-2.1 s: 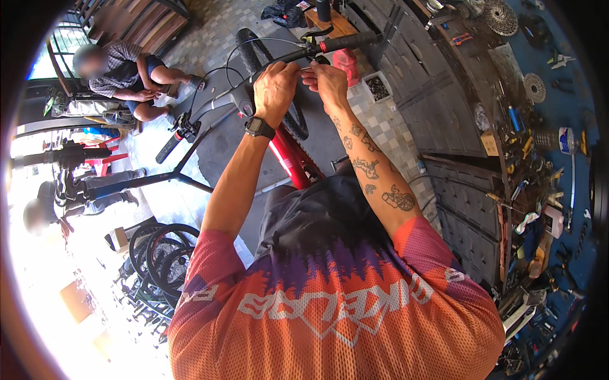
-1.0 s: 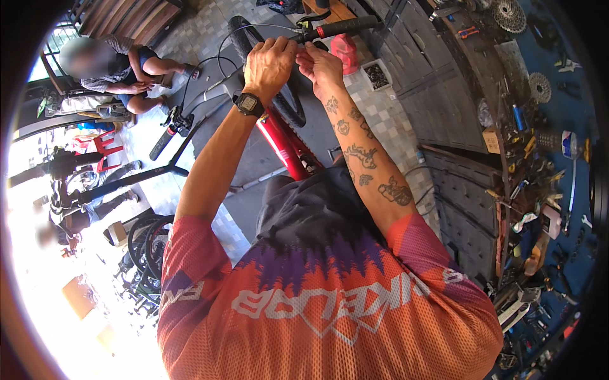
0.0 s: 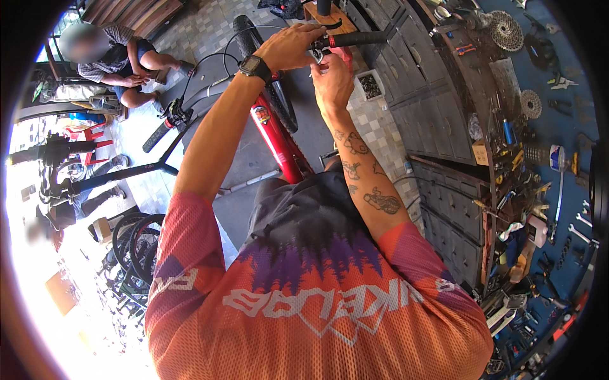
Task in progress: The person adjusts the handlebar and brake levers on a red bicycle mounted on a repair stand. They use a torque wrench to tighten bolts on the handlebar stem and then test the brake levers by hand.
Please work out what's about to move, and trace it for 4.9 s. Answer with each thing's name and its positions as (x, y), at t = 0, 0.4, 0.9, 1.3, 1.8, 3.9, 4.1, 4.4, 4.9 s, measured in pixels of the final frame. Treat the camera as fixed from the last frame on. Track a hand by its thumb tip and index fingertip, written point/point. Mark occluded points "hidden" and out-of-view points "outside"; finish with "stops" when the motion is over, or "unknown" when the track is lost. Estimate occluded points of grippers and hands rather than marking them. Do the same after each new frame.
red bicycle: (264, 117) (264, 116) (263, 113) (263, 114) (266, 107) (287, 101) stops
small silver hex key: (318, 57) (319, 56) (317, 54) (319, 52) (309, 55) (205, 122) (201, 119) (194, 121) (194, 119)
left hand: (312, 55)/(325, 26) (303, 46)/(323, 26) (303, 45)/(325, 27) (303, 46)/(321, 26) (231, 40)/(230, 19) (183, 107)/(180, 86) stops
right hand: (314, 66)/(324, 62) (321, 70)/(327, 60) (330, 61)/(329, 53) (324, 58)/(329, 54) (320, 44)/(314, 52) (200, 109)/(210, 112) (197, 107)/(205, 112) (194, 106)/(197, 117) (195, 104)/(195, 113)

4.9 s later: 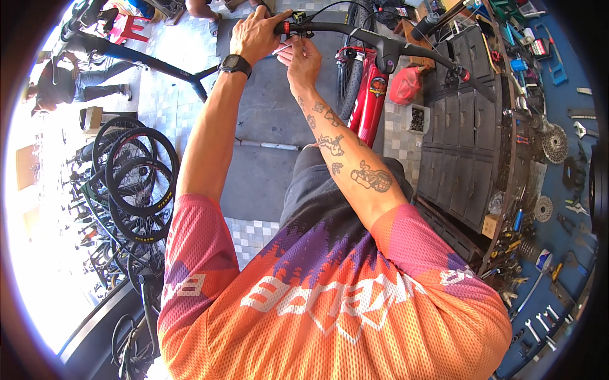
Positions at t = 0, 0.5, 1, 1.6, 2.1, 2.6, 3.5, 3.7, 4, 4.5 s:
red bicycle: (377, 87) (374, 88) (371, 83) (368, 81) (361, 70) (369, 67) stops
small silver hex key: (283, 49) (299, 39) (291, 36) (293, 35) (403, 40) (480, 64) stops
left hand: (276, 31)/(291, 10) (275, 32)/(290, 11) (276, 30)/(292, 13) (274, 26)/(287, 14) (268, 16)/(285, 6) stops
right hand: (295, 36)/(286, 44) (293, 44)/(299, 46) (290, 44)/(299, 42) (291, 39)/(297, 37) (458, 46)/(452, 46) (479, 64)/(474, 63) (478, 63)/(474, 61) (478, 63)/(475, 61) (479, 64)/(475, 63) (480, 68)/(475, 67)

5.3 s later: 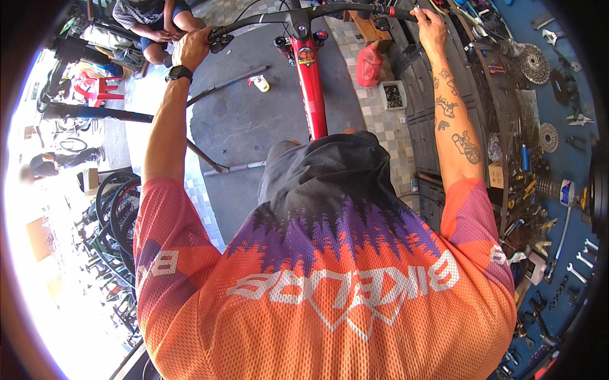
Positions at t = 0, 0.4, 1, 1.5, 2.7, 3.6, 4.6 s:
left hand: (204, 39)/(214, 27) (203, 42)/(214, 27) (202, 40)/(213, 27) (199, 38)/(211, 8) (199, 39)/(214, 7) (199, 42)/(213, 10) (204, 14)/(208, 16)

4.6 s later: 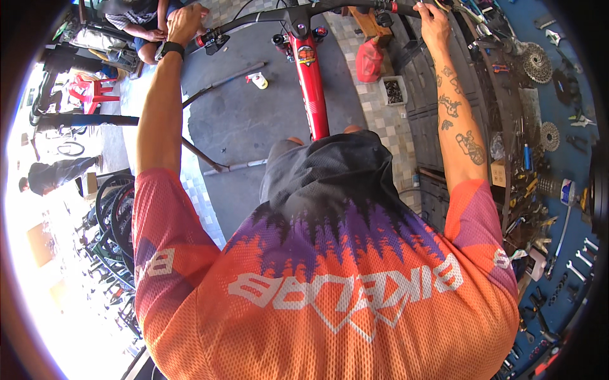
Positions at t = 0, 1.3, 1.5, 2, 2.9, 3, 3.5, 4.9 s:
left hand: (200, 12)/(204, 14) (204, 55)/(209, 42) (204, 55)/(209, 43) (206, 56)/(211, 44) (212, 60)/(218, 49) (212, 61)/(218, 51) (198, 45)/(197, 28) (199, 40)/(206, 28)

